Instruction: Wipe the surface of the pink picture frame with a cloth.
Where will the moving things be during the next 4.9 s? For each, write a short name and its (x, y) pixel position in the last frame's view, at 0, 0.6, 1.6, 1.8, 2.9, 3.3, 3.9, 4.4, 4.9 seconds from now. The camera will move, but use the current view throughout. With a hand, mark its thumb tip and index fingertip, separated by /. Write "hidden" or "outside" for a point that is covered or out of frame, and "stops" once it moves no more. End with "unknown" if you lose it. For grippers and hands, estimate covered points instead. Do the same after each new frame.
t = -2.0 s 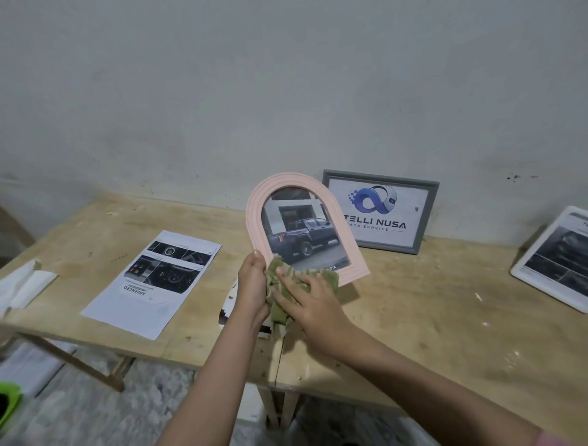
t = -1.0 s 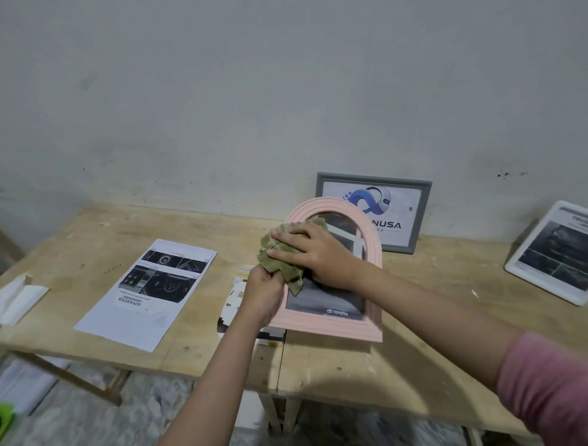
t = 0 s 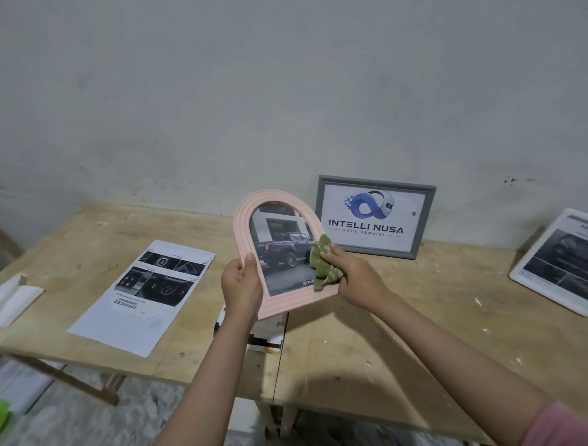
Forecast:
pink arched picture frame: (285, 253) (311, 249) (321, 263) (318, 260) (294, 255) (280, 269) (302, 270) (297, 275) (273, 253)
green cloth: (323, 262) (339, 207) (314, 204) (275, 227) (303, 219) (269, 285) (272, 256) (297, 240) (302, 279)
left hand: (249, 253)/(248, 273) (267, 247)/(269, 263) (282, 253)/(280, 274) (279, 246)/(274, 271) (242, 254)/(256, 269) (228, 265)/(239, 286) (252, 256)/(257, 278) (251, 264)/(252, 289) (231, 251)/(239, 271)
right hand: (346, 280)/(322, 253) (362, 225)/(342, 191) (334, 234)/(319, 193) (309, 254)/(273, 220) (330, 233)/(302, 207) (298, 294)/(253, 276) (293, 271)/(267, 234) (315, 259)/(305, 222) (320, 294)/(316, 280)

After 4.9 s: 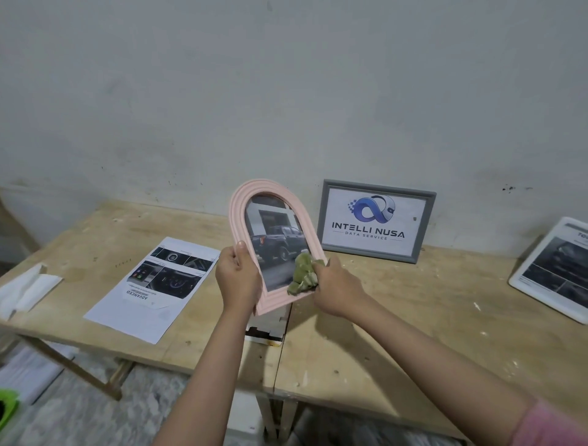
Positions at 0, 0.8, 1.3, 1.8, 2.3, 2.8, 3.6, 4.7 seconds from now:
pink arched picture frame: (278, 246) (288, 258) (302, 246) (285, 239) (301, 252) (298, 237) (267, 223) (251, 209)
green cloth: (304, 273) (291, 299) (288, 226) (314, 275) (296, 243) (327, 232) (294, 291) (308, 251)
left hand: (240, 242)/(246, 261) (240, 248)/(243, 272) (265, 233)/(262, 257) (253, 227)/(251, 250) (270, 239)/(264, 261) (270, 229)/(264, 246) (244, 231)/(246, 247) (221, 214)/(229, 229)
right hand: (321, 287)/(317, 275) (320, 303)/(280, 284) (314, 255)/(287, 216) (321, 283)/(312, 265) (317, 270)/(297, 229) (340, 243)/(329, 214) (305, 287)/(281, 273) (312, 238)/(305, 231)

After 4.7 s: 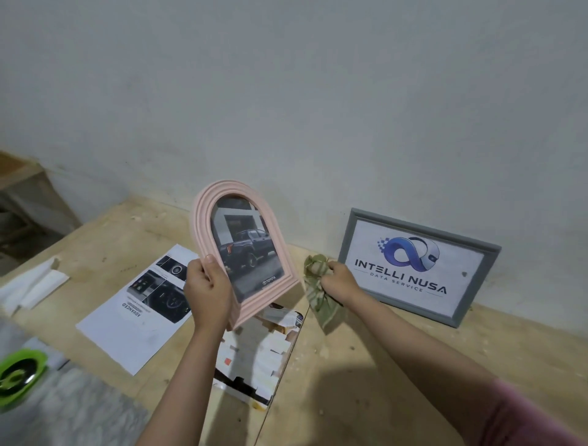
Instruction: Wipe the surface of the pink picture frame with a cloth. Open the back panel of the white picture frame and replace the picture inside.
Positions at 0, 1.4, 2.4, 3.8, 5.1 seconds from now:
pink arched picture frame: (245, 252) (295, 276) (570, 326) (573, 312) (573, 312)
green cloth: (321, 291) hidden (300, 262) stops
white picture frame: outside outside outside outside (587, 398)
left hand: (208, 254)/(217, 272) (243, 273)/(251, 292) (511, 314)/(502, 304) outside (558, 374)/(565, 384)
right hand: (325, 282)/(318, 269) (339, 262)/(331, 270) outside outside outside

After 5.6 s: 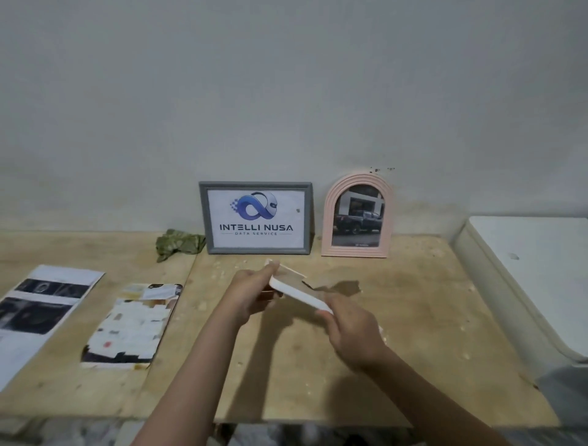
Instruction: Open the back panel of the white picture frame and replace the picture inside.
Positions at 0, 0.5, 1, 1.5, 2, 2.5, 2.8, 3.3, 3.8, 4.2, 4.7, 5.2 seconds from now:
white picture frame: (300, 292) (311, 310) (333, 331) (337, 334) (335, 335) (336, 336) (336, 334) (337, 335) (337, 340) (337, 341) (341, 346) (344, 344)
brown cardboard back panel: (299, 280) (312, 310) (333, 331) (337, 334) (335, 334) (335, 335) (335, 334) (337, 335) (337, 340) (337, 338) (341, 345) (345, 342)
left hand: (279, 264)/(280, 281) (262, 321)/(270, 317) (284, 338)/(294, 337) (298, 317)/(290, 299) (291, 303)/(288, 304) (289, 304)/(293, 305) (287, 307)/(294, 303) (285, 311)/(281, 313) (287, 311)/(286, 318) (295, 315)/(291, 315) (289, 337)/(289, 331) (303, 350)/(302, 340)
right hand: (321, 306)/(320, 300) (368, 309)/(365, 309) (381, 327)/(376, 334) (385, 328)/(377, 331) (381, 331)/(377, 320) (382, 331)/(379, 320) (382, 332)/(379, 321) (387, 332)/(379, 320) (389, 333)/(378, 320) (388, 332)/(379, 320) (391, 341)/(379, 333) (396, 350)/(383, 334)

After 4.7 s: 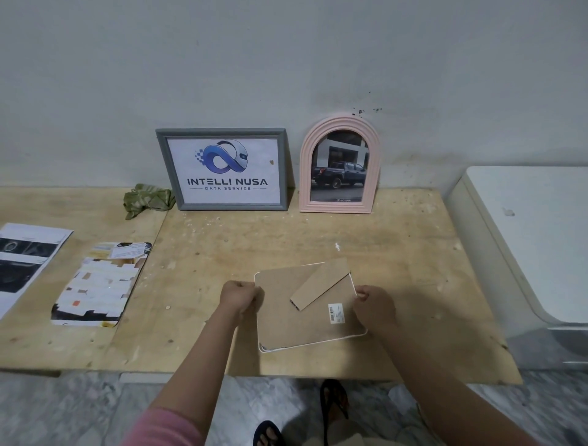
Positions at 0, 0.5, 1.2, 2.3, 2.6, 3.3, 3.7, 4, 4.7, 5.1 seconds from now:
brown cardboard back panel: (309, 305) (311, 303) (306, 301) (297, 304) (297, 299) (294, 284) (293, 290) (293, 288) (389, 293) (411, 301)
left hand: (256, 297)/(254, 293) (267, 311)/(265, 302) (260, 300)/(251, 306) (251, 309)/(248, 315) (262, 307)/(255, 310) (258, 299)/(256, 298) (248, 296)/(245, 300) (245, 310)/(244, 313) (336, 299)/(338, 301) (384, 306)/(378, 313)
right hand: (361, 302)/(351, 294) (364, 312)/(355, 295) (359, 310)/(355, 306) (359, 309)/(354, 310) (360, 310)/(355, 310) (356, 309)/(354, 308) (348, 299)/(348, 294) (344, 296)/(343, 288) (447, 311)/(452, 302) (482, 321)/(481, 306)

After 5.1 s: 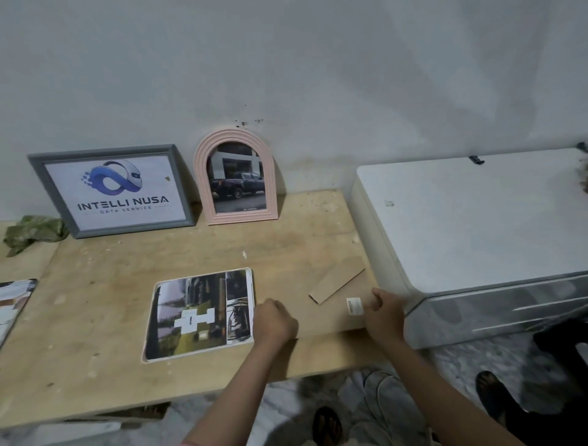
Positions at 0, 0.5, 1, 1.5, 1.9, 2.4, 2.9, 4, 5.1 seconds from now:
brown cardboard back panel: (318, 297) (323, 297) (331, 299) (331, 299) (331, 299) (331, 299) (331, 299) hidden hidden
car brochure picture: (200, 315) (200, 315) (200, 315) (202, 313) (200, 313) (200, 313) (198, 312) (39, 337) outside
left hand: (281, 306)/(279, 313) (289, 317)/(273, 299) (199, 313)/(172, 302) (192, 328)/(170, 296) (187, 311)/(163, 285) (183, 310)/(166, 290) (186, 310)/(164, 285) outside outside
right hand: (372, 305)/(373, 291) (351, 316)/(353, 301) (233, 302)/(238, 278) (230, 330)/(241, 285) (225, 330)/(237, 298) (217, 326)/(241, 298) (230, 296)/(241, 288) (97, 295)/(85, 287) outside

